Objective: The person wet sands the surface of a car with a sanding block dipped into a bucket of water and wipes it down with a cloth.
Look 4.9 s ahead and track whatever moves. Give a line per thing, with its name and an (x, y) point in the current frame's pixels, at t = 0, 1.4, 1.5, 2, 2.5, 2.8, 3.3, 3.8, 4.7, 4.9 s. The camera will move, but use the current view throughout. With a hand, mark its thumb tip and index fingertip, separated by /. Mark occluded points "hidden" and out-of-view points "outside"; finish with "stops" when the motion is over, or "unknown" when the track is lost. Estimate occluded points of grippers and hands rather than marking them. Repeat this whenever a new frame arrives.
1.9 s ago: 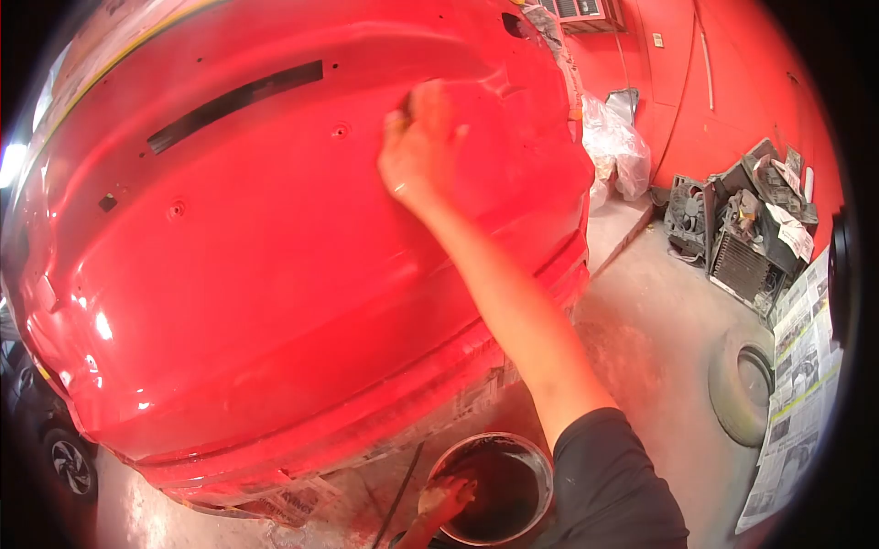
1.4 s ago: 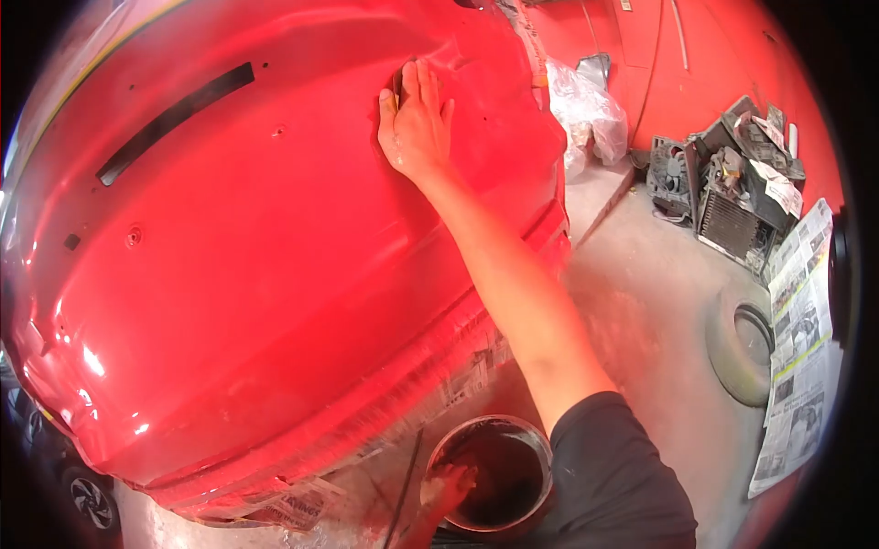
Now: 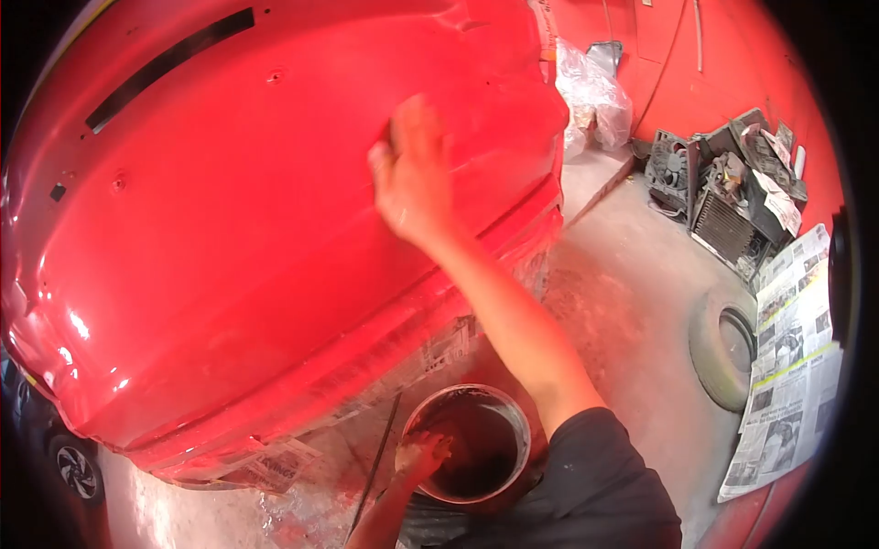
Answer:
dark sanding block: (401, 135) (331, 212) (435, 144) (441, 148) (469, 148) (376, 201) (406, 191) (388, 169) (355, 129) (394, 218)
right hand: (374, 148)/(405, 106) (330, 217)/(332, 170) (401, 159)/(416, 125) (415, 157)/(433, 128) (455, 153)/(466, 128) (350, 215)/(374, 176) (359, 216)/(378, 174) (324, 167)/(360, 119) (329, 133)/(357, 92) (294, 237)/(286, 184)

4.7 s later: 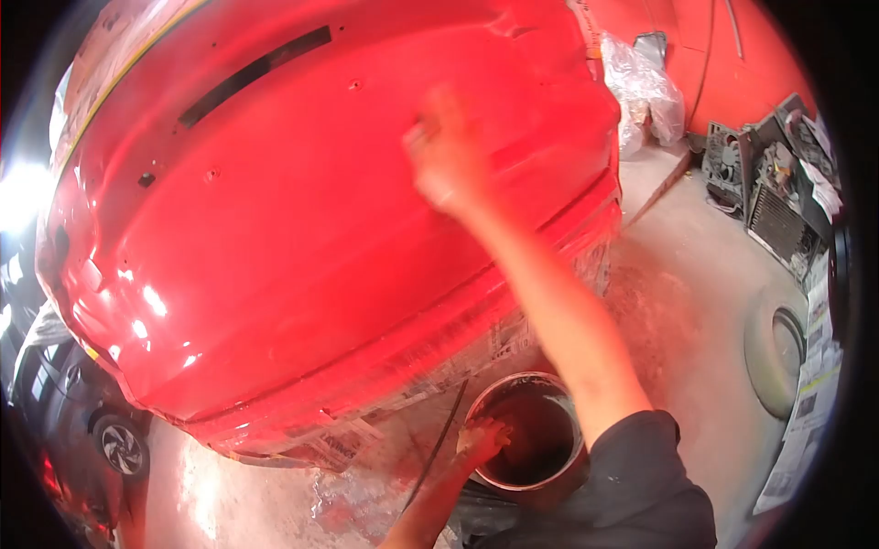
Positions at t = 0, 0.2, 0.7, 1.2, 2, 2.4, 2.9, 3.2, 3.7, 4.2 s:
dark sanding block: (430, 129) (467, 206) (525, 355) (547, 428) (544, 433) (542, 425) (520, 420) (533, 381) (562, 245) (511, 82)
yellow cloth: (482, 436) (478, 437) hidden hidden (457, 61) (543, 89) (417, 136) stops
left hand: (504, 442)/(503, 429) (503, 443)/(503, 434) (523, 421)/(516, 414) (508, 426)/(500, 423) (474, 93)/(469, 48) (554, 115)/(557, 88) (418, 179)/(431, 128) (411, 178)/(425, 128) (413, 179)/(436, 126) (417, 173)/(431, 124)
right hand: (408, 132)/(429, 97) (381, 220)/(373, 175) (542, 417)/(528, 403) (550, 431)/(555, 430) (540, 432)/(547, 431) (542, 428)/(550, 427) (519, 422)/(521, 415) (518, 451)/(517, 452) (561, 268)/(560, 231) (488, 95)/(525, 73)

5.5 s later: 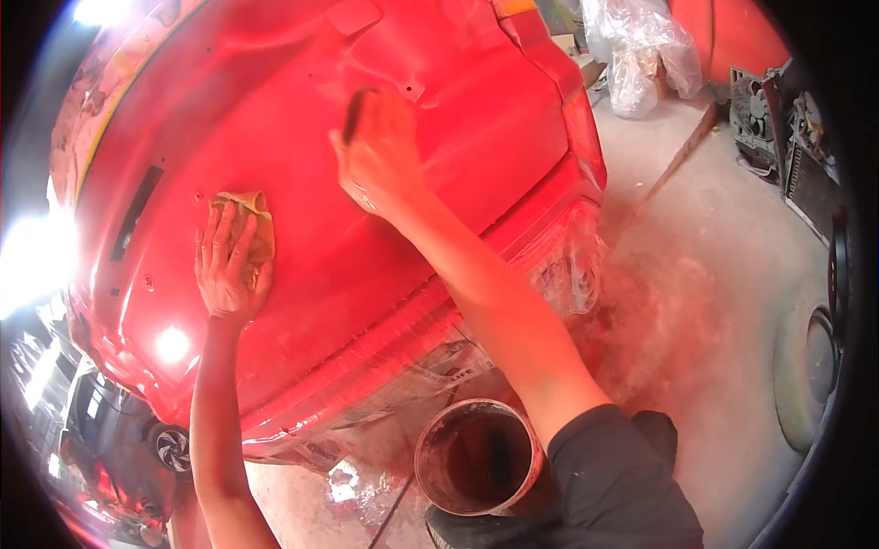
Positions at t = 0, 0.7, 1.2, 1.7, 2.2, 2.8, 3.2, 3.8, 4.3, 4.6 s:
dark sanding block: (361, 115) (363, 141) (306, 117) (370, 114) (364, 153) (386, 128) (382, 120) (325, 126) stops
right hand: (338, 134)/(370, 98) (334, 153)/(371, 106) (288, 149)/(310, 95) (343, 137)/(377, 96) (333, 180)/(376, 137) (358, 148)/(396, 113) (352, 143)/(387, 99) (323, 160)/(341, 102) (307, 154)/(326, 100) (318, 154)/(331, 103)

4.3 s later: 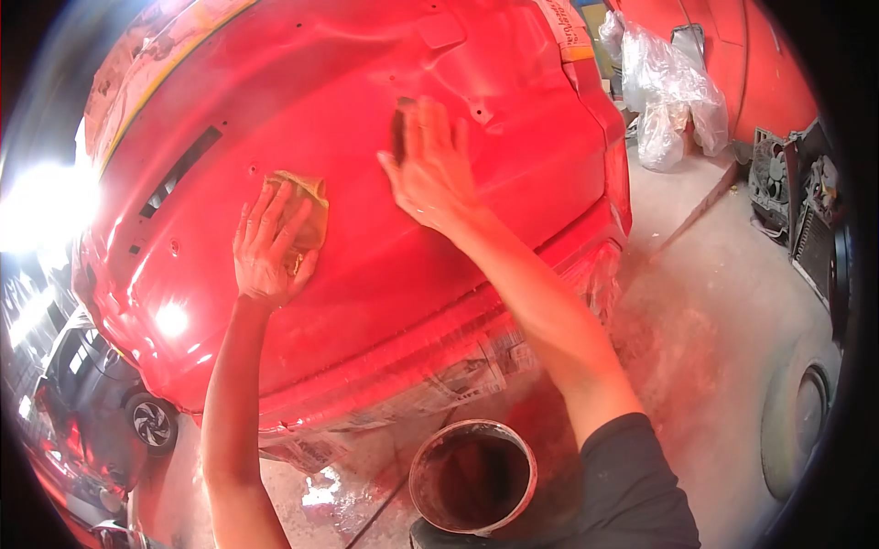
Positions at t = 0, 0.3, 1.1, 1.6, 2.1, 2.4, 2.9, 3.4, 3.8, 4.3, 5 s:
dark sanding block: (408, 126) (407, 129) (385, 100) (392, 102) (373, 101) (408, 155) (449, 141) (435, 169) (452, 305) (506, 440) (505, 444)
yellow cloth: (299, 210) (299, 210) (298, 209) (297, 209) (296, 210) (296, 212) (298, 212) (300, 213) (295, 209) (461, 143) (583, 165)
left hand: (311, 246)/(308, 201) (308, 247)/(307, 203) (307, 250)/(306, 205) (309, 250)/(304, 202) (308, 250)/(305, 204) (311, 248)/(305, 200) (313, 247)/(307, 199) (314, 243)/(308, 198) (314, 245)/(307, 192) (468, 173)/(477, 134) (588, 187)/(605, 168)
right hand: (379, 153)/(406, 105) (390, 154)/(410, 109) (383, 134)/(397, 85) (385, 131)/(401, 85) (371, 136)/(386, 84) (379, 178)/(427, 143) (422, 154)/(469, 130) (407, 190)/(450, 162) (447, 335)/(455, 299) (493, 461)/(501, 438) (496, 462)/(504, 437)

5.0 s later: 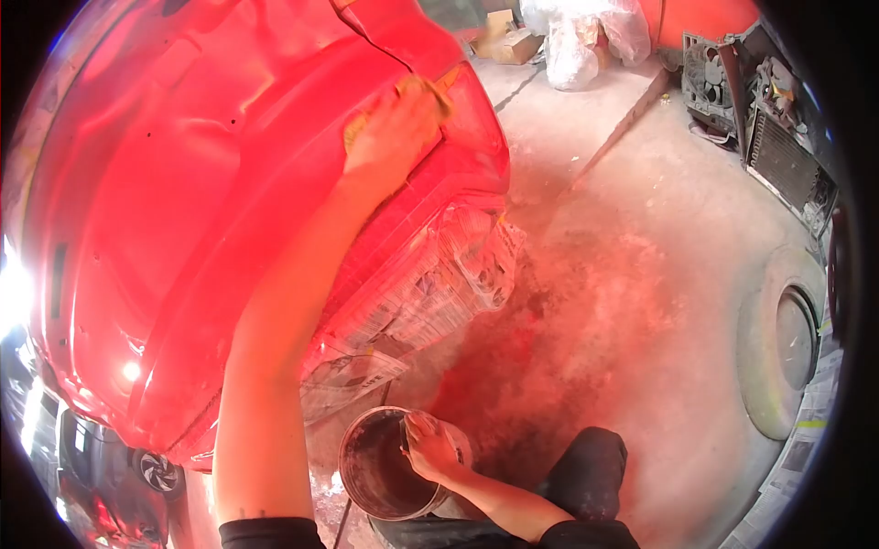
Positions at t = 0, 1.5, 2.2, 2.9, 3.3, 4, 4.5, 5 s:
yellow cloth: (396, 117) hidden (129, 354) (216, 113) (139, 239) (112, 406) (97, 365) (145, 376)
left hand: (409, 141)/(429, 110) (427, 468)/(428, 466) (118, 352)/(109, 336) (281, 123)/(227, 80) (184, 254)/(134, 214) (105, 383)/(92, 388) (108, 357)/(84, 349) (173, 369)/(138, 361)

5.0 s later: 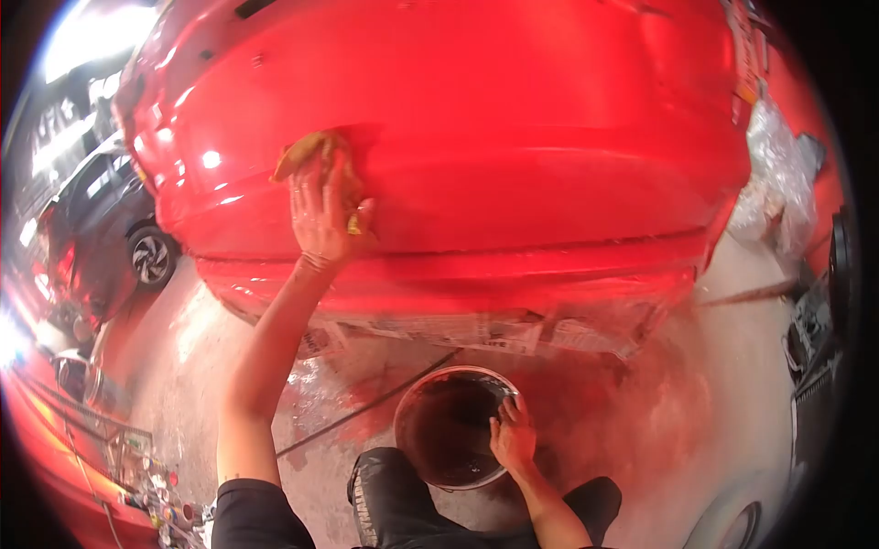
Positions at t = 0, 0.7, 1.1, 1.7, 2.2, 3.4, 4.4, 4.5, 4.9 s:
yellow cloth: (324, 172) (728, 206) (555, 199) (284, 230) (487, 176) (203, 150) (189, 241) (193, 241) (285, 188)
left hand: (369, 193)/(338, 148) (705, 228)/(718, 200) (558, 234)/(557, 203) (324, 225)/(274, 195) (509, 208)/(519, 154) (220, 145)/(199, 118) (195, 222)/(181, 226) (194, 222)/(178, 226) (329, 213)/(290, 174)

